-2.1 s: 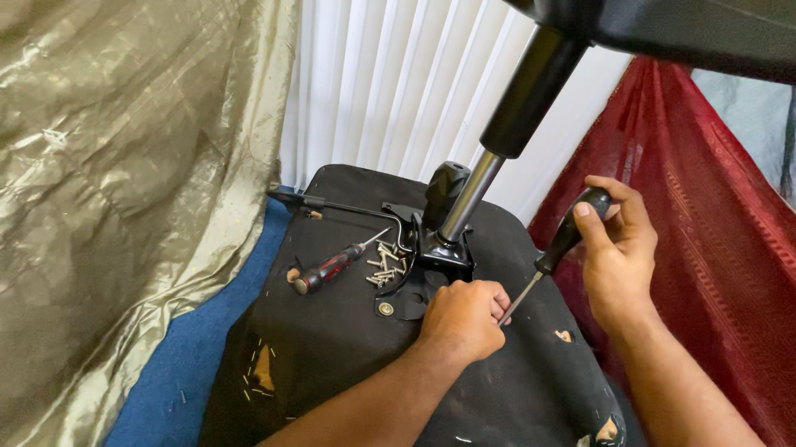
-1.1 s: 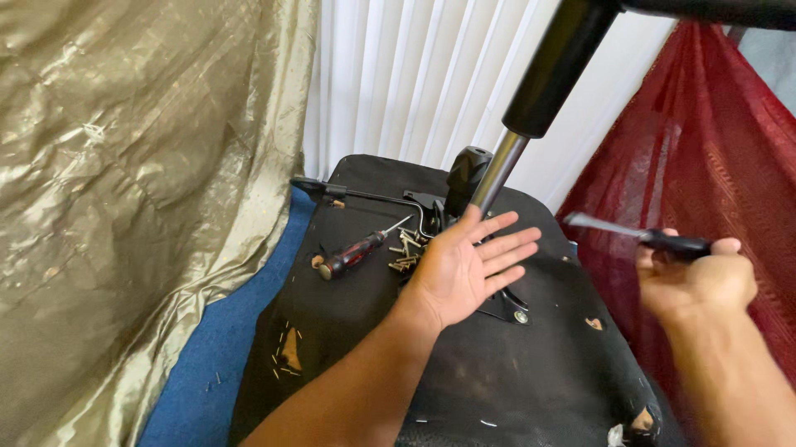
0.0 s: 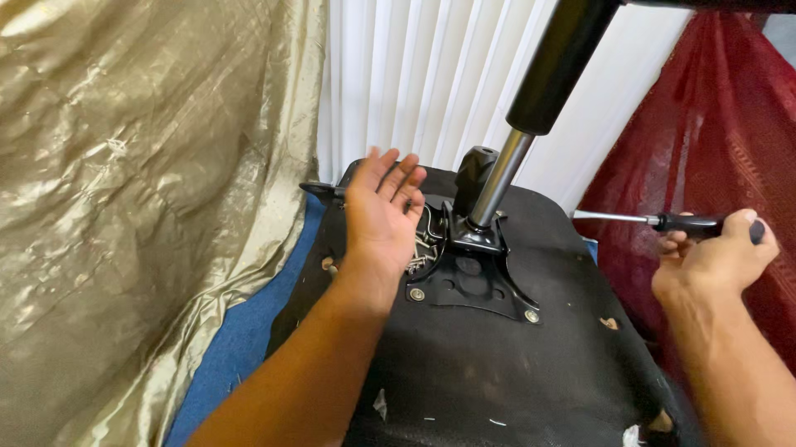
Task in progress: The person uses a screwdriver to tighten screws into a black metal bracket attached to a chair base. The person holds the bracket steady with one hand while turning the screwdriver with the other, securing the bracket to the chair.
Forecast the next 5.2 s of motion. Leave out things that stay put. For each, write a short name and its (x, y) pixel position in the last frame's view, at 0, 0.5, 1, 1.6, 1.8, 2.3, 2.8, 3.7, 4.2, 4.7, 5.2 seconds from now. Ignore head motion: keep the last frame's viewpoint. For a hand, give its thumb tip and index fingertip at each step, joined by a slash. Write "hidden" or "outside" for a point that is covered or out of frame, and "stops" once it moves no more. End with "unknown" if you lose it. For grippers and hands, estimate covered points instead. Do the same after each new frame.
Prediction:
black-handled screwdriver: (674, 222) (626, 241) (664, 216) (486, 205) (479, 205) (477, 205) (467, 208) (456, 202) (461, 193) (453, 194) (473, 206)
left hand: (369, 151)/(399, 150) (426, 185)/(412, 164) (424, 202)/(420, 200) (420, 298)/(418, 283) (418, 299)/(419, 287) (420, 301)/(421, 285) (417, 304)/(423, 288) (430, 301)/(420, 290) (430, 297)/(420, 290) (424, 299)/(419, 290) (424, 301)/(416, 291)
right hand: (757, 220)/(737, 222) (645, 202)/(675, 164) (753, 201)/(733, 203) (514, 167)/(535, 123) (503, 173)/(519, 119) (499, 173)/(515, 118) (492, 177)/(494, 126) (476, 169)/(465, 120) (477, 165)/(478, 115) (454, 162)/(463, 112) (475, 167)/(501, 127)

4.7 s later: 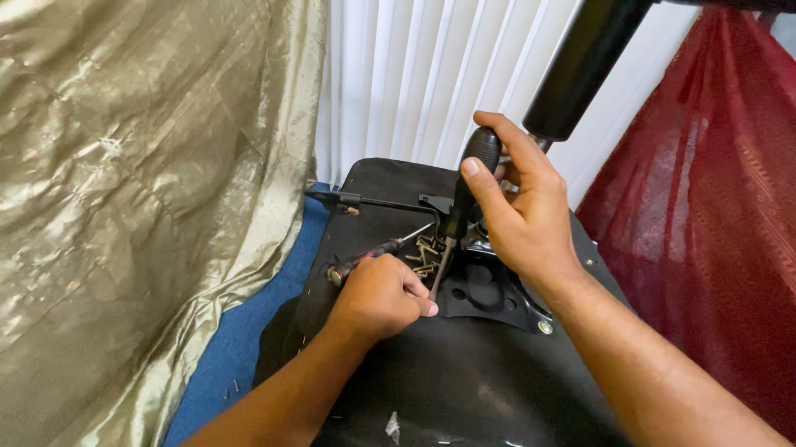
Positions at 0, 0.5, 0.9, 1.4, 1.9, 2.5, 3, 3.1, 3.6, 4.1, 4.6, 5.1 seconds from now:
black-handled screwdriver: (464, 204) (484, 216) (485, 220) (473, 211) (462, 211) (460, 215) (473, 222) (469, 217) (474, 218) (468, 211) stops
right hand: (465, 171)/(476, 119) (487, 176)/(514, 134) (491, 174)/(516, 134) (496, 164)/(493, 126) (478, 176)/(475, 128) (479, 170)/(470, 129) (486, 164)/(490, 133) (484, 170)/(482, 133) (468, 184)/(483, 132) (468, 186)/(470, 137) (472, 179)/(457, 134) (491, 167)/(467, 137)

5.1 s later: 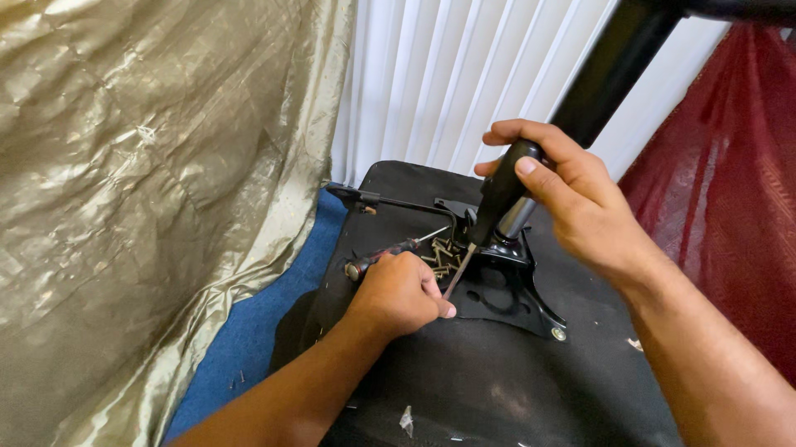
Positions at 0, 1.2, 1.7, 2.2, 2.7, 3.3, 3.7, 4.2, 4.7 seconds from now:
right hand: (521, 167)/(498, 137) (496, 165)/(493, 126) (520, 152)/(503, 127) (517, 165)/(511, 130) (490, 172)/(515, 137) (500, 171)/(521, 133) (501, 172)/(514, 127) (527, 184)/(539, 132) (541, 183)/(539, 136)

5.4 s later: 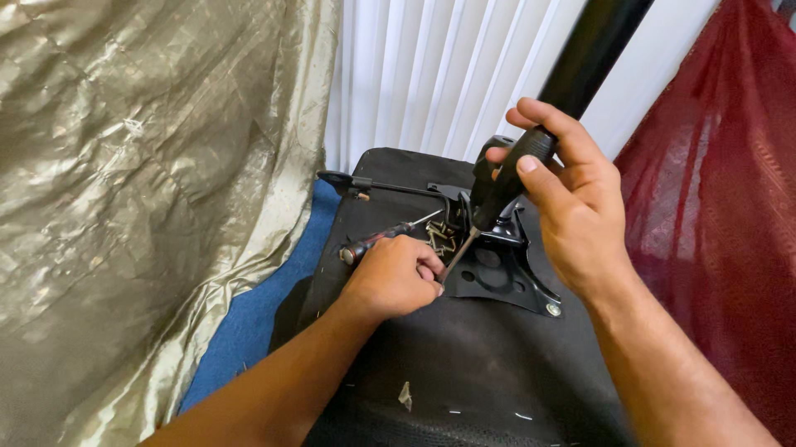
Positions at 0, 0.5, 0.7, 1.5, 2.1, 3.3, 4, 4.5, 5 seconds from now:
left hand: (437, 288)/(440, 274) (446, 276)/(478, 243) (445, 280)/(477, 254) (475, 292)/(467, 276) (458, 285)/(466, 276) (446, 283)/(465, 269) (446, 284)/(465, 279) stops
right hand: (522, 162)/(524, 109) (510, 171)/(524, 100) (504, 177)/(521, 106) (525, 173)/(534, 144) (496, 172)/(511, 132) (484, 141)/(488, 120) (515, 151)/(504, 116) (531, 146)/(523, 115) (492, 149)/(512, 117)

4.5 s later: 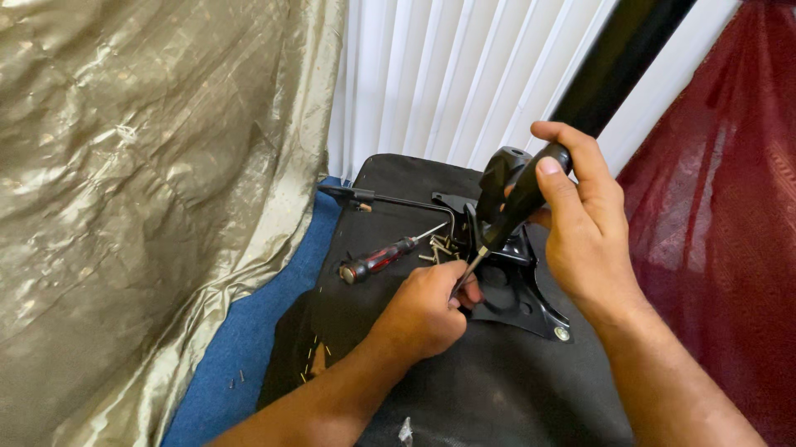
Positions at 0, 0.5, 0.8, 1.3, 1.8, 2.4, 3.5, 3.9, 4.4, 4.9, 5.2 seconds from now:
black-handled screwdriver: (509, 217) (502, 223) (491, 213) (497, 226) (496, 225) (495, 216) (505, 224) (500, 219) (501, 220) (511, 228) (513, 224)
left hand: (448, 299)/(469, 294) (450, 304)/(470, 297) (449, 307)/(468, 298) (450, 304)/(470, 298) (452, 307)/(468, 297) (446, 303)/(467, 296) (448, 300)/(468, 297) (447, 302)/(467, 297) (445, 298)/(473, 279) stops
right hand: (542, 164)/(535, 131) (502, 166)/(523, 133) (506, 175)/(506, 123) (499, 167)/(518, 138) (502, 181)/(519, 137) (519, 183)/(518, 128) (525, 170)/(534, 142) (520, 178)/(523, 137) (539, 173)/(525, 135) (530, 178)/(547, 147) (555, 181)/(545, 139)

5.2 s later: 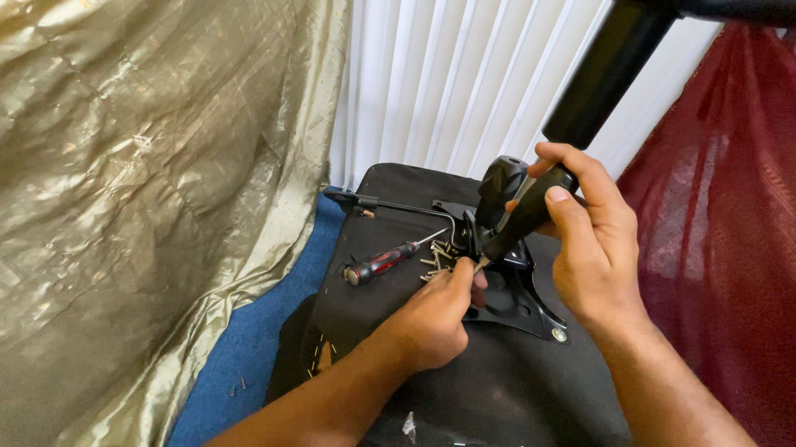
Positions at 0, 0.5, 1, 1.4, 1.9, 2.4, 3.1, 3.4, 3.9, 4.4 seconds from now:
black-handled screwdriver: (514, 231) (513, 234) (512, 232) (499, 223) (506, 229) (503, 232) (510, 237) (509, 229) stops
right hand: (553, 191)/(543, 151) (536, 185)/(539, 157) (529, 182)/(536, 157) (541, 180)/(520, 138) (528, 174)/(535, 147) (510, 187)/(529, 150) (527, 183)/(555, 147) (549, 190)/(548, 147) (523, 184)/(539, 158) (508, 171)/(520, 155)

